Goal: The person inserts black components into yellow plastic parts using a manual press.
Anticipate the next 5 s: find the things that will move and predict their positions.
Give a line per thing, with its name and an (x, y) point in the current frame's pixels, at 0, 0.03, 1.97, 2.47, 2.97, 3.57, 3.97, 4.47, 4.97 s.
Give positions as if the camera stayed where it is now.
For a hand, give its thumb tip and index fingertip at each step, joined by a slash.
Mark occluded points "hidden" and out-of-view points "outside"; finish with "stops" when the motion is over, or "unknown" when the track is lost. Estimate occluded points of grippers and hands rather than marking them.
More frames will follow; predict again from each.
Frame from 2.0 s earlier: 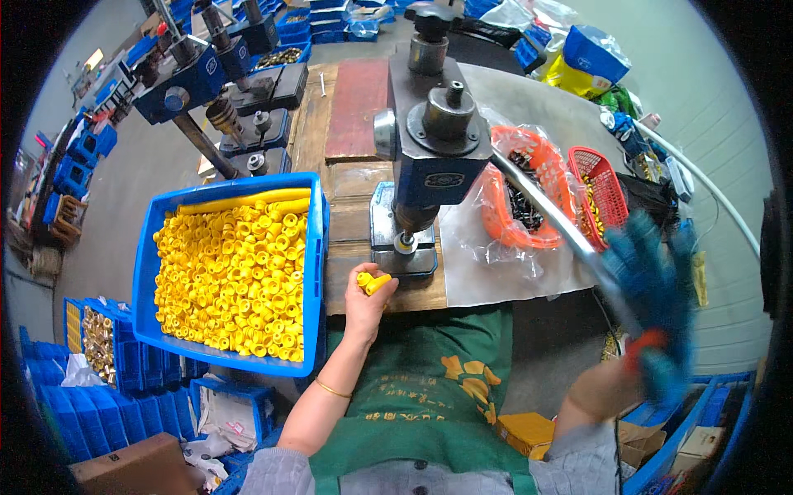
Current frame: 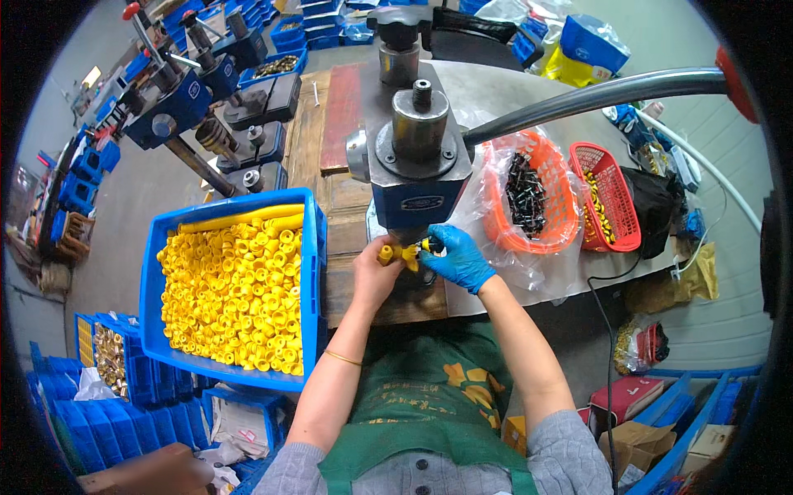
steel press lever with red knob: (613, 90) (613, 90) (613, 90) (497, 270) (611, 87) stops
handful of yellow plastic parts: (392, 254) (391, 254) (370, 286) (381, 286) (371, 267) (365, 259) (385, 260) (378, 258) (370, 291)
black component with yellow cap: (429, 245) (428, 245) (405, 250) (405, 250) (405, 250) (531, 191) hidden hidden hidden
black component with yellow cap: hidden hidden hidden hidden hidden hidden hidden (522, 186) (409, 251)
left hand: (404, 260)/(393, 243) (404, 261)/(395, 243) (363, 264)/(367, 261) (374, 267)/(377, 264) (388, 257)/(381, 250) (383, 258)/(373, 251) (399, 261)/(393, 244) (398, 258)/(388, 249) (369, 271)/(368, 266)
right hand: (423, 255)/(423, 238) (423, 255)/(423, 238) (449, 227)/(447, 212) (511, 348)/(531, 255) (446, 236)/(442, 218) (523, 201)/(534, 183) (560, 196)/(564, 192) (514, 196)/(515, 193) (417, 246)/(417, 239)

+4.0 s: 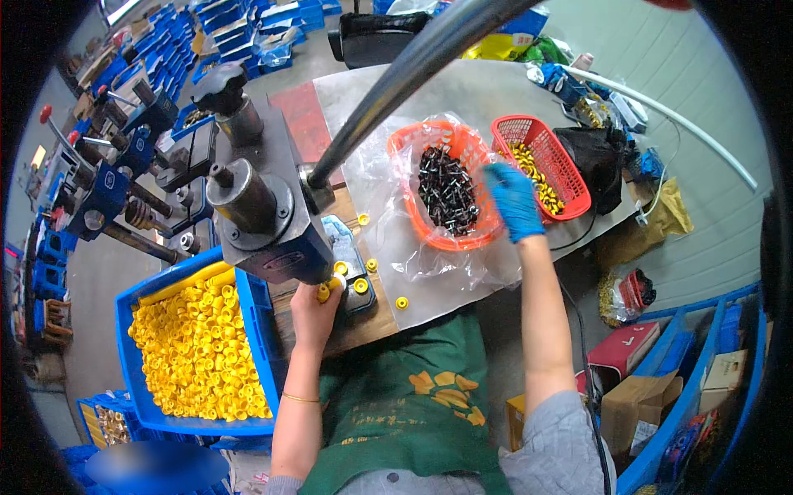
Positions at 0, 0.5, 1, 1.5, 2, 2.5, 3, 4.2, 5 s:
steel press lever with red knob: (428, 56) (428, 56) (428, 56) (428, 56) (438, 268) (493, 60) (493, 60) (518, 114) (470, 62)
handful of yellow plastic parts: (323, 291) (317, 290) (315, 325) (321, 326) (323, 317) (312, 308) (332, 287) (320, 307) (312, 300)
black component with yellow cap: hidden (444, 183) (343, 277) (337, 279) (337, 279) (339, 280) (360, 268) (338, 277) (341, 279)
left hand: (337, 289)/(327, 274) (335, 286)/(325, 279) (308, 306)/(308, 301) (316, 309)/(316, 304) (318, 299)/(318, 294) (321, 292)/(316, 286) (343, 284)/(332, 275) (333, 298)/(331, 288) (326, 291)/(320, 282)
right hand: (489, 181)/(494, 175) (438, 195)/(440, 191) (350, 271)/(349, 263) (500, 105)/(469, 60) (446, 358)/(449, 276) (351, 283)/(341, 263) (356, 279)/(355, 257) (610, 150)/(575, 95) (352, 284)/(340, 261)

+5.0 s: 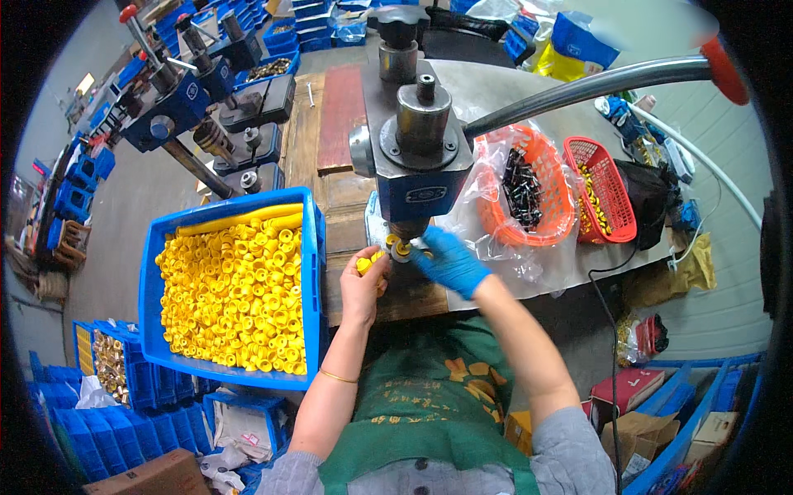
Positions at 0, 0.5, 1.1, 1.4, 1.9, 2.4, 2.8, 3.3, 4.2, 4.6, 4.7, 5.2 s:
steel press lever with red knob: (607, 82) (607, 82) (607, 82) (607, 82) (607, 82) (607, 82) (607, 82) (607, 82) (501, 253) (604, 83) stops
handful of yellow plastic parts: (368, 264) (374, 259) (384, 258) (374, 258) (383, 257) (376, 252) (368, 265) (374, 267) (368, 273) (367, 263) (366, 264) (388, 255)
black component with yellow cap: (403, 249) (524, 181) hidden hidden hidden hidden hidden hidden hidden hidden hidden hidden
black component with yellow cap: hidden hidden hidden (499, 189) (414, 246) (408, 247) (405, 247) (407, 246) (400, 250) (400, 250) (401, 250) (427, 241)
left hand: (385, 258)/(380, 248) (388, 258)/(379, 248) (397, 259)/(390, 243) (390, 260)/(381, 248) (396, 253)/(385, 242) (395, 249)/(386, 238) (386, 258)/(378, 248) (391, 264)/(383, 254) (384, 264)/(379, 255) (386, 256)/(378, 247) (384, 259)/(376, 250) (404, 254)/(391, 243)
right hand: (415, 254)/(408, 230) (519, 193)/(532, 174) (521, 191)/(518, 192) (505, 201)/(502, 191) (421, 243)/(418, 236) (415, 240)/(412, 234) (406, 249)/(407, 239) (408, 252)/(409, 242) (507, 334)/(526, 246) (437, 237)/(431, 217) (408, 257)/(404, 239) (421, 246)/(426, 226)

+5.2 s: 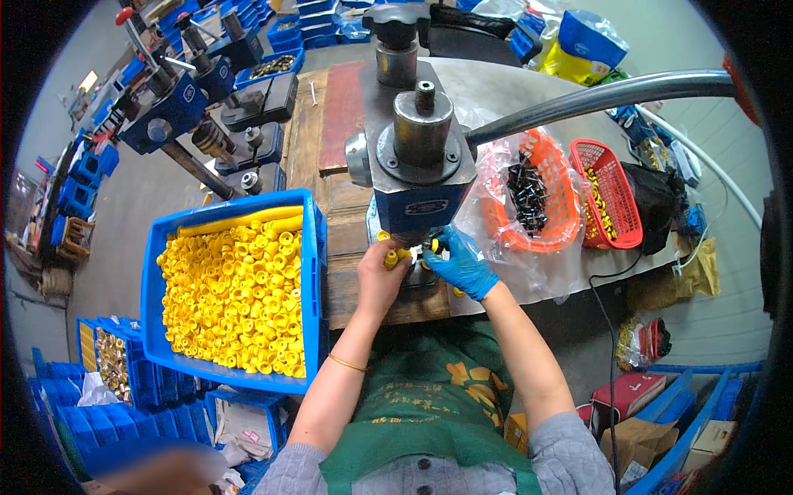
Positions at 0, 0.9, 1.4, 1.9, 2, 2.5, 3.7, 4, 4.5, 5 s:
steel press lever with red knob: (613, 93) (613, 93) (509, 264) (615, 87) (615, 87) (615, 87) (615, 87) (615, 87) (615, 87) (506, 261)
handful of yellow plastic parts: (393, 257) (379, 268) (370, 270) (370, 266) (369, 264) (398, 261) (375, 236) (356, 239) (368, 270) (376, 274)
black component with yellow cap: (432, 245) (404, 253) (404, 253) (407, 253) (407, 251) (620, 194) hidden hidden hidden hidden
black component with yellow cap: hidden hidden hidden hidden hidden hidden (427, 256) (408, 251) stops
left hand: (409, 257)/(396, 246) (395, 265)/(387, 255) (386, 260)/(382, 254) (390, 259)/(383, 252) (389, 258)/(382, 250) (408, 263)/(401, 248) (381, 241)/(376, 230) (374, 233)/(368, 225) (370, 253)/(368, 245) (376, 260)/(376, 251)
right hand: (427, 250)/(432, 229) (679, 127)/(651, 80) (510, 337)/(538, 256) (406, 265)/(399, 238) (405, 260)/(399, 232) (615, 192)/(620, 188) (444, 252)/(437, 247) (415, 248)/(415, 245) (656, 130)/(633, 77) (519, 333)/(535, 256)

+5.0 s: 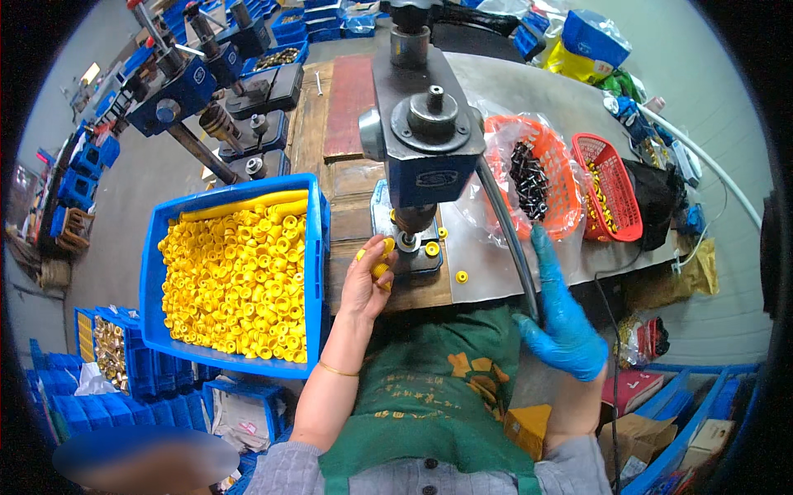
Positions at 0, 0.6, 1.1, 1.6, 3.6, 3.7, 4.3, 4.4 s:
steel press lever with red knob: (512, 245) (616, 78) stops
handful of yellow plastic parts: (380, 259) (371, 249) (392, 247) (378, 256) (372, 244) (375, 244) (362, 244) (369, 257)
black component with yellow cap: (408, 238) (409, 240) (444, 228) (423, 238) (429, 224) (440, 219) hidden hidden
left hand: (381, 245)/(380, 236) (392, 243)/(387, 238) (407, 245)/(400, 235) (376, 235)/(381, 233) (395, 238)/(387, 230) (395, 241)/(387, 233) (387, 239)/(381, 237) (359, 234)/(366, 234)
right hand: (526, 316)/(542, 237) (413, 248)/(409, 231) (433, 231)/(434, 215) (423, 247)/(418, 227) (429, 233)/(432, 214) (440, 229)/(444, 207) (537, 231)/(531, 224) (466, 262)/(458, 253)

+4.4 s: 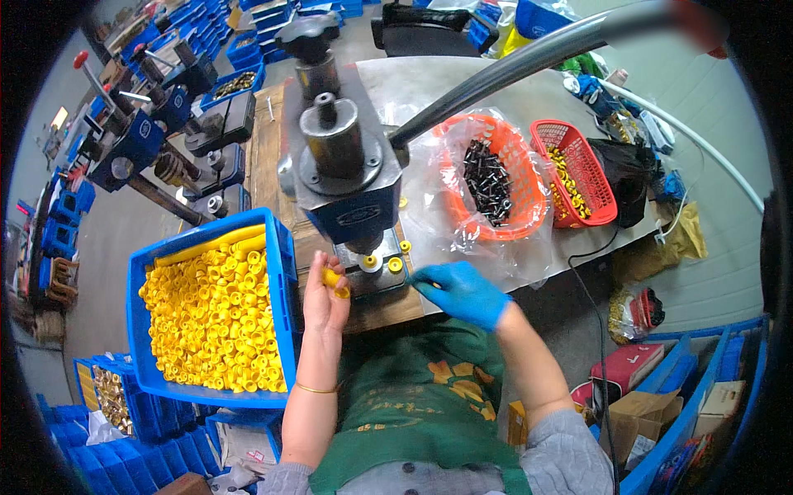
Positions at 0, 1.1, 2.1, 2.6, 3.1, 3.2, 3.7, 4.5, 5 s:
steel press lever with red knob: (527, 61) (527, 61) (593, 75) (521, 256) (557, 61) stops
handful of yellow plastic parts: (335, 281) (341, 295) (359, 298) (351, 299) (347, 282) (347, 280) (343, 265) (350, 274) (344, 292)
black component with yellow cap: hidden (442, 220) (372, 258) (372, 258) (370, 259) (372, 258) (407, 242) (390, 254) (377, 253)
left hand: (322, 259)/(329, 258) (320, 277)/(334, 268) (337, 281)/(345, 271) (340, 275)/(346, 268) (355, 250)/(351, 239) (355, 250)/(350, 240) (359, 260)/(353, 254) (366, 265)/(359, 258) (336, 273)/(339, 265)
right hand: (429, 275)/(421, 266) (450, 222)/(444, 216) (658, 168)/(652, 135) (524, 338)/(527, 228) (379, 264)/(371, 243) (375, 263)/(368, 244) (398, 252)/(401, 241) (390, 264)/(394, 246) (374, 267)/(366, 242)

